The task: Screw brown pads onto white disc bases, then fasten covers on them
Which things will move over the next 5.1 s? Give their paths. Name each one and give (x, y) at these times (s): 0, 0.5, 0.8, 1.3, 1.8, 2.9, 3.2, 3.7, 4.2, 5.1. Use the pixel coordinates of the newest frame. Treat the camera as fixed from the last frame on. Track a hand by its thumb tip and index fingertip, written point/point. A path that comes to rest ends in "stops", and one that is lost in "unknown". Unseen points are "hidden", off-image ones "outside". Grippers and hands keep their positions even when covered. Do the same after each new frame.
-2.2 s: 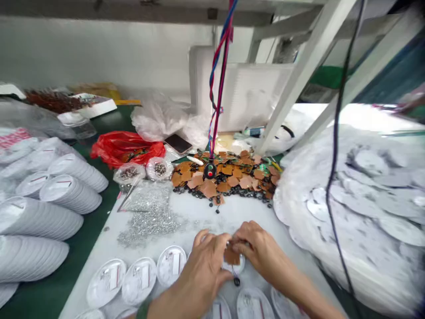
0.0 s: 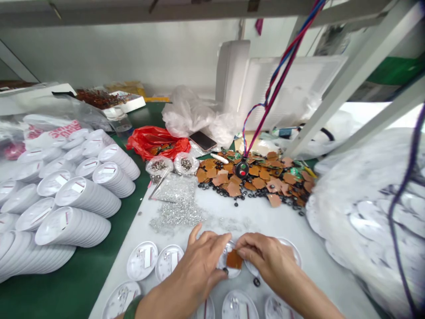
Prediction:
brown pad with wire: hidden hidden hidden hidden (281, 206) (268, 224) (208, 259) (203, 255) stops
brown pad with wire: hidden hidden hidden hidden hidden hidden hidden hidden (234, 188) (179, 260)
left hand: (217, 268)/(236, 239) (215, 266)/(233, 244) (216, 267)/(232, 246) (230, 266)/(233, 259) (230, 267)/(232, 261) (191, 276)/(203, 242) (195, 274)/(205, 239) (196, 269)/(204, 248) (203, 270)/(206, 258) (168, 278)/(176, 241)
right hand: (242, 248)/(236, 257) (241, 248)/(237, 257) (239, 244)/(233, 253) (245, 234)/(235, 230) (273, 204)/(277, 200) (272, 220)/(276, 225) (214, 249)/(213, 260) (211, 240)/(206, 247) (234, 194)/(232, 192) (183, 251)/(184, 258)

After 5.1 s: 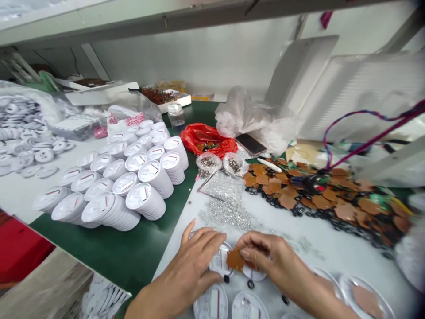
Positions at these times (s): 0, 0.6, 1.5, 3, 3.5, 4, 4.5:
brown pad with wire: (235, 259) (225, 252) stops
brown pad with wire: hidden hidden hidden hidden hidden (293, 210) (250, 217)
left hand: (218, 271)/(230, 239) (216, 268)/(231, 237) (223, 264)/(229, 257) (221, 265)/(230, 258) (209, 259)/(225, 248) (184, 254)/(191, 227) (194, 265)/(199, 227)
right hand: (240, 251)/(239, 258) (236, 244)/(228, 253) (239, 241)/(228, 243) (256, 244)/(247, 252) (288, 204)/(295, 206) (290, 210)/(293, 206) (251, 214)/(248, 206)

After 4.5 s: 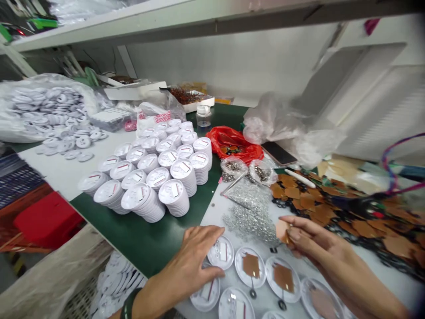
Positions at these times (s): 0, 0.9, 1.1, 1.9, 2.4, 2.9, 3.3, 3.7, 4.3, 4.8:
brown pad with wire: (284, 231) (221, 242) stops
brown pad with wire: hidden hidden hidden hidden (239, 272) (205, 290) (203, 288) (205, 293) (206, 289) (206, 284)
left hand: (217, 269)/(224, 232) (216, 256)/(223, 228) (215, 255)/(222, 232) (211, 253)/(224, 247) (203, 306)/(207, 251) (199, 310)/(204, 263) (197, 307)/(205, 267) (197, 307)/(203, 264) (198, 308)/(208, 280) (198, 304)/(209, 291)
right hand: (288, 229)/(279, 219) (227, 234)/(226, 241) (226, 232)/(223, 238) (291, 191)/(290, 192) (247, 260)/(245, 267) (211, 276)/(211, 291) (212, 276)/(209, 285) (211, 277)/(211, 292) (215, 272)/(211, 280) (232, 280)/(217, 272)

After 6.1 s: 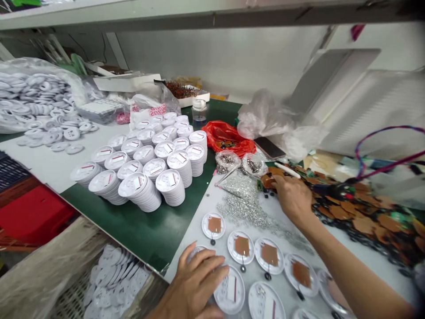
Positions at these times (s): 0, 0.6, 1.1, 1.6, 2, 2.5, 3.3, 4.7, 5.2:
brown pad with wire: (269, 182) (260, 295) (245, 310) (239, 293) (237, 296) (232, 286) (233, 285) (239, 290) (239, 290)
brown pad with wire: hidden hidden hidden hidden hidden hidden hidden (279, 304) outside
left hand: (228, 316)/(227, 270) (219, 301)/(231, 263) (223, 301)/(232, 264) (235, 316)/(233, 273) outside/(231, 306) (220, 299)/(230, 266) (218, 289)/(225, 276) (238, 312)/(246, 286) outside/(257, 314)
right hand: (270, 184)/(273, 180) (267, 283)/(262, 293) (248, 291)/(248, 306) (248, 280)/(244, 293) (251, 285)/(246, 295) (244, 277)/(239, 287) (248, 274)/(236, 280) (290, 294)/(278, 291) unknown

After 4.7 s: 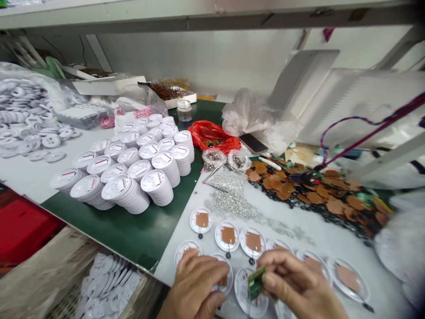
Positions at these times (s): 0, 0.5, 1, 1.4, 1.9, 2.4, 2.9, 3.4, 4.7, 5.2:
brown pad with wire: (256, 283) outside (277, 318) (255, 293) (253, 292) stops
brown pad with wire: hidden hidden hidden hidden hidden hidden hidden hidden (293, 218) (301, 318)
left hand: (222, 296)/(230, 272) (246, 316)/(241, 296) (243, 304)/(253, 265) (231, 300)/(251, 270) (228, 300)/(251, 277) (234, 295)/(250, 281) (247, 299)/(252, 285) (248, 297)/(253, 289) (257, 306)/(262, 290) (284, 318)/(295, 294)

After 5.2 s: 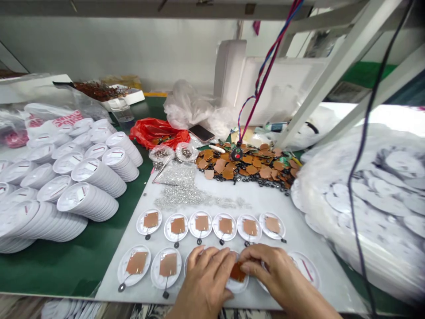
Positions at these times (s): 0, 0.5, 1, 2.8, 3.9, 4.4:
brown pad with wire: hidden hidden hidden (275, 204) (264, 269) (266, 268)
left hand: (230, 278)/(235, 255) (225, 276)/(235, 256) (231, 275)/(238, 266) (240, 280)/(241, 269) (265, 279)/(270, 269) unknown
right hand: (249, 265)/(242, 274) (246, 261)/(241, 273) (243, 256)/(235, 264) (278, 196)/(275, 199) (278, 258)/(273, 273) (258, 166)/(264, 159)

